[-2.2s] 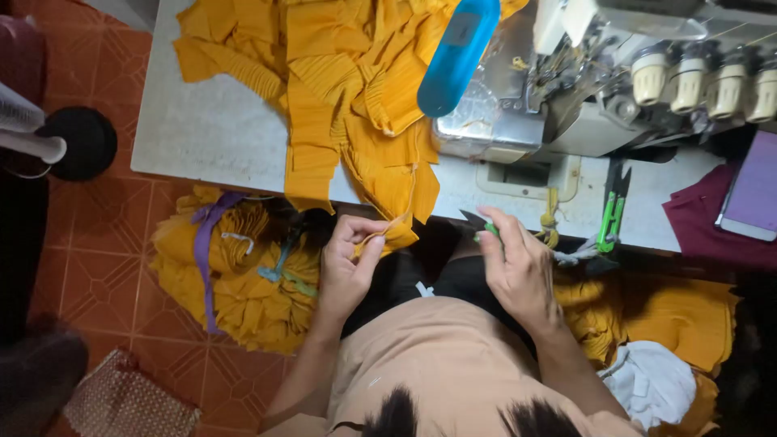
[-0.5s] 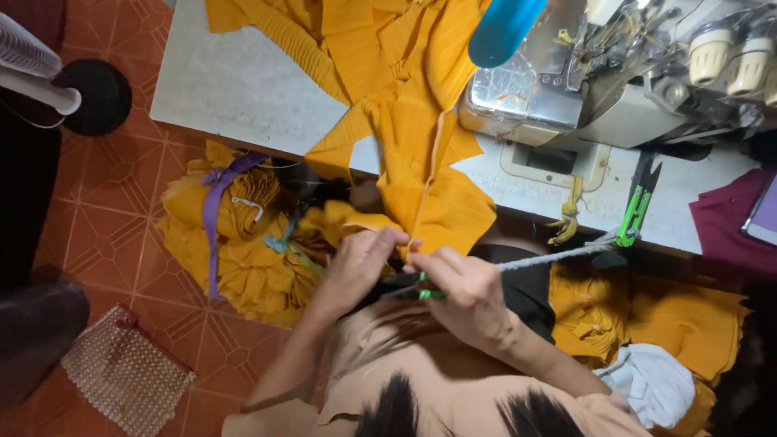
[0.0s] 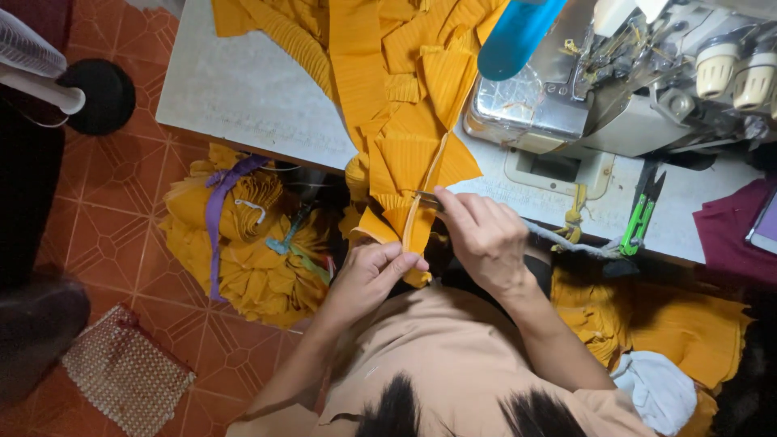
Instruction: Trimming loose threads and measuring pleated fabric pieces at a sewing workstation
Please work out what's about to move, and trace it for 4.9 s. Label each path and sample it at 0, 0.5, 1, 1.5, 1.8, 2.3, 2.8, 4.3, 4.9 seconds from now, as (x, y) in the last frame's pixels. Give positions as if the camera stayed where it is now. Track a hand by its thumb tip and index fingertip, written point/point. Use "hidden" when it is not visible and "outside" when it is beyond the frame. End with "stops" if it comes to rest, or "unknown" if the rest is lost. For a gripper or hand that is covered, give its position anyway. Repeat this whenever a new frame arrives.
green-handled thread snips: (435, 200) (433, 191) (472, 273) (455, 174) (438, 145) (411, 315) (419, 174) (405, 156) (384, 179)
bunch of yellow pleated fabric strips: (391, 233) (299, 261) (397, 225) (386, 229) (361, 232) (393, 229) (380, 226) (268, 252) (300, 252)
pile of chained yellow pleated fabric strips: (388, 67) (387, 35) (389, 40) (387, 29) (384, 17) (397, 51) (381, 44) (369, 31) (369, 31)
white braided cord: (568, 244) (560, 239) (584, 257) (580, 236) (558, 226) (553, 262) (563, 225) (552, 218) (538, 228)
left hand: (419, 251)/(424, 266) (223, 299)/(218, 273) (415, 232)/(430, 245) (409, 241)/(429, 246) (333, 255)/(330, 240) (416, 239)/(433, 249) (399, 243)/(420, 255) (239, 307)/(236, 296) (294, 297)/(314, 290)
right hand: (440, 204)/(436, 189) (439, 192)/(439, 188) (440, 290)/(443, 246) (452, 184)/(453, 166) (448, 143)/(446, 148) (409, 312)/(405, 294) (428, 176)/(422, 168) (411, 150)/(405, 100) (376, 182)/(395, 176)

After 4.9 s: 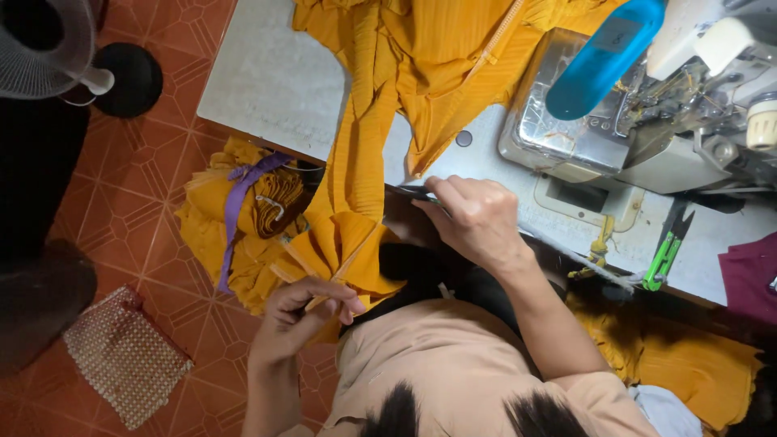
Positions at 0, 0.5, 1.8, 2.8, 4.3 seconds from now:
green-handled thread snips: (424, 194) (450, 203) (447, 198) (464, 256) (467, 259)
bunch of yellow pleated fabric strips: (340, 259) (288, 256) (385, 251) (228, 242) (276, 275)
pile of chained yellow pleated fabric strips: (425, 55) (435, 59) (416, 79) (410, 110) (442, 55)
white braided cord: (575, 257) (585, 263) (577, 263) (576, 281) (600, 280)
left hand: (331, 302)/(351, 297) (207, 275)/(220, 263) (410, 279)/(387, 297) (211, 271)/(206, 263) (235, 304)/(216, 293)
right hand: (416, 196)/(435, 192) (464, 206)/(458, 195) (434, 208)/(448, 180) (458, 260)/(445, 243) (464, 261)/(473, 254)

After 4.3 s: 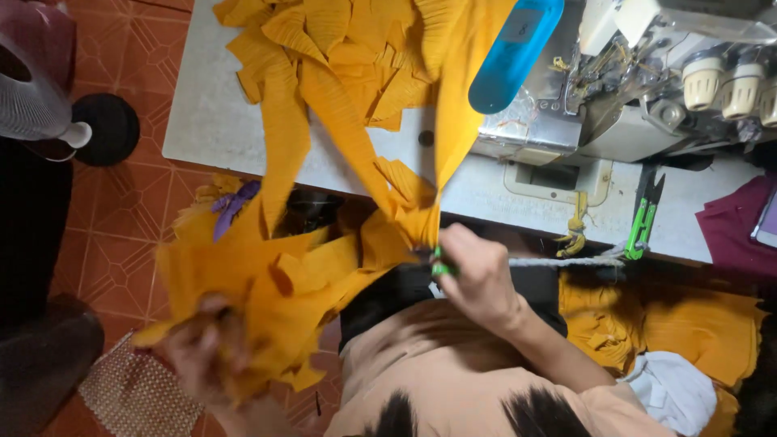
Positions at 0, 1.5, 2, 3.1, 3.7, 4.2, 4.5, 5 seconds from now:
green-handled thread snips: (435, 260) (427, 172) (407, 369) (410, 150) (425, 350) (453, 250) (416, 227) (394, 160)
bunch of yellow pleated fabric strips: (255, 303) (229, 329) (397, 243) (291, 303) (400, 256) (375, 287) (364, 275) (347, 270)
pile of chained yellow pleated fabric strips: (370, 67) (377, 56) (389, 71) (381, 57) (397, 73) (377, 76) (372, 78) (368, 44)
white braided cord: (565, 261) (553, 239) (543, 290) (545, 231) (556, 283) (574, 257) (556, 249) (539, 230)
left hand: (217, 338)/(195, 331) (309, 290)/(317, 265) (436, 271)/(442, 286) (197, 358)/(171, 358) (419, 278)/(432, 291) (368, 293)/(385, 310) (375, 294)/(393, 306) (324, 281)/(299, 257)
right hand: (432, 263)/(440, 254) (432, 171)/(440, 176) (410, 335)/(415, 341) (422, 163)/(420, 144) (417, 347)/(412, 310) (442, 256)/(451, 230) (414, 234)/(422, 216) (404, 165)/(408, 152)

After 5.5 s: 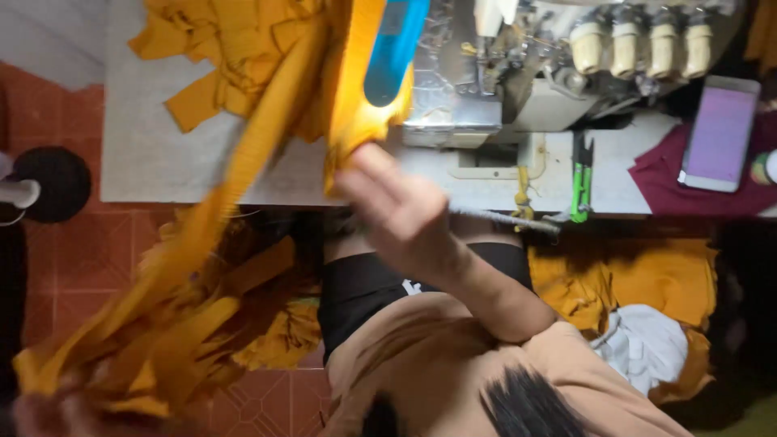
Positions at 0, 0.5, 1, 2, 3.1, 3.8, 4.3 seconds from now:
green-handled thread snips: (354, 218) (349, 387) (406, 280) (320, 249) (322, 255) (325, 256) (346, 255)
bunch of yellow pleated fabric strips: (317, 283) (321, 280) (336, 294) (314, 298) stops
pile of chained yellow pleated fabric strips: (273, 55) (301, 117) (292, 97) (284, 112) stops
white braided cord: (500, 218) (471, 254) (508, 235) (468, 235) (469, 235) (468, 234) (476, 235)
right hand: (371, 190)/(341, 178) (353, 355)/(362, 357) (389, 280)/(378, 262) (327, 250)/(320, 238) (329, 255)/(323, 243) (333, 254)/(328, 247) (351, 260)/(349, 246)

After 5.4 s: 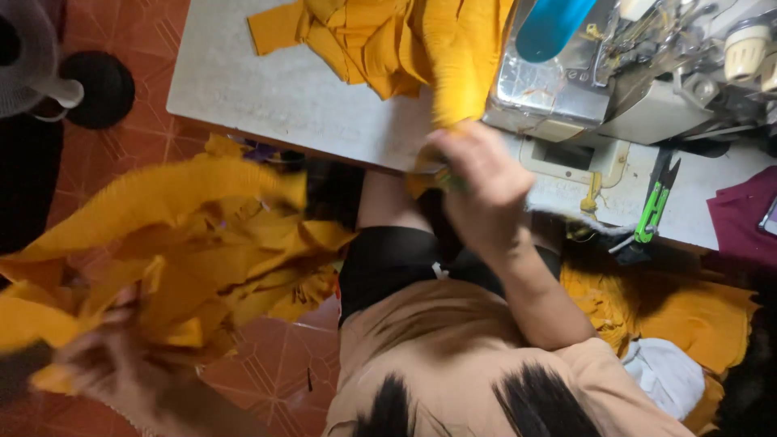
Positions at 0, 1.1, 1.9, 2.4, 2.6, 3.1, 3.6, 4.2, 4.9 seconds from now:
green-handled thread snips: (449, 177) (405, 344) (426, 200) (438, 186) (430, 160) (499, 175) (470, 216) (418, 219) (426, 239)
bunch of yellow pleated fabric strips: (164, 273) (387, 244) (363, 240) (358, 238) (339, 251) (208, 279) (336, 246) (348, 248) (282, 247)
pile of chained yellow pleated fabric strips: (407, 42) (419, 94) (392, 81) (392, 81) (392, 81) (412, 77) (402, 101) (387, 111) (378, 106)
white braided cord: (585, 226) (548, 250) (568, 233) (567, 234) (558, 230) (596, 236) (565, 233) (555, 238) (569, 242)
left hand: (113, 325)/(95, 341) (435, 269)/(409, 272) (394, 256)/(378, 249) (392, 262)/(387, 269) (351, 263)/(358, 271) (276, 282)/(281, 294) (350, 247)/(348, 274) (357, 274)/(364, 268) (268, 227)/(265, 206)
right hand: (466, 174)/(430, 156) (420, 318)/(386, 309) (438, 200)/(433, 190) (418, 188)/(430, 162) (428, 160)/(440, 148) (476, 179)/(474, 161) (434, 212)/(429, 205) (393, 232)/(393, 230) (404, 247)/(423, 245)

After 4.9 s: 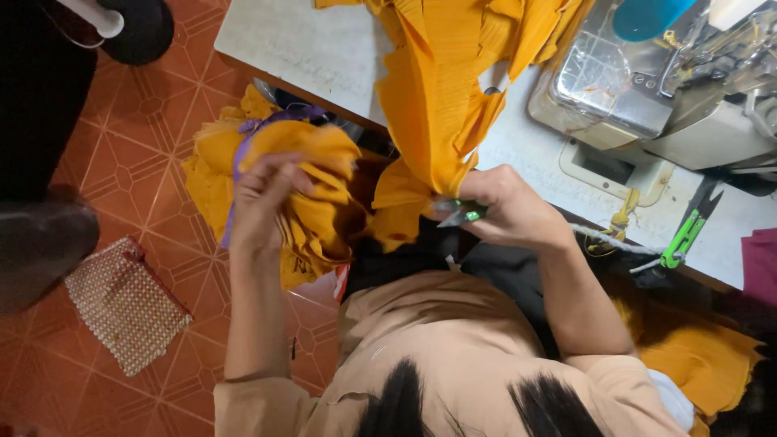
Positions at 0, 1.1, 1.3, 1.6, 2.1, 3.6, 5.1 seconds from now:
green-handled thread snips: (461, 212) (444, 234) (404, 273) (504, 230) (478, 167) (504, 192) (458, 182)
bunch of yellow pleated fabric strips: (310, 194) (305, 194) (358, 195) (391, 214) (398, 214) (416, 216) (412, 213)
pile of chained yellow pleated fabric strips: (455, 55) (459, 43) (456, 48) (460, 48) (458, 43) (468, 54) (487, 34)
white braided cord: (613, 240) (590, 237) (574, 255) (628, 238) (617, 231) (628, 237) (607, 231)
left hand: (300, 171)/(301, 149) (297, 196)/(308, 199) (406, 230)/(400, 248) (406, 222)/(414, 240) (412, 239)/(412, 238) (434, 241)/(435, 246) (437, 248)/(430, 251)
right hand: (437, 215)/(456, 218) (439, 239)/(428, 194) (412, 277)/(416, 238) (471, 242)/(490, 193) (472, 177)/(482, 156) (496, 199)/(503, 177) (468, 192)/(469, 176)

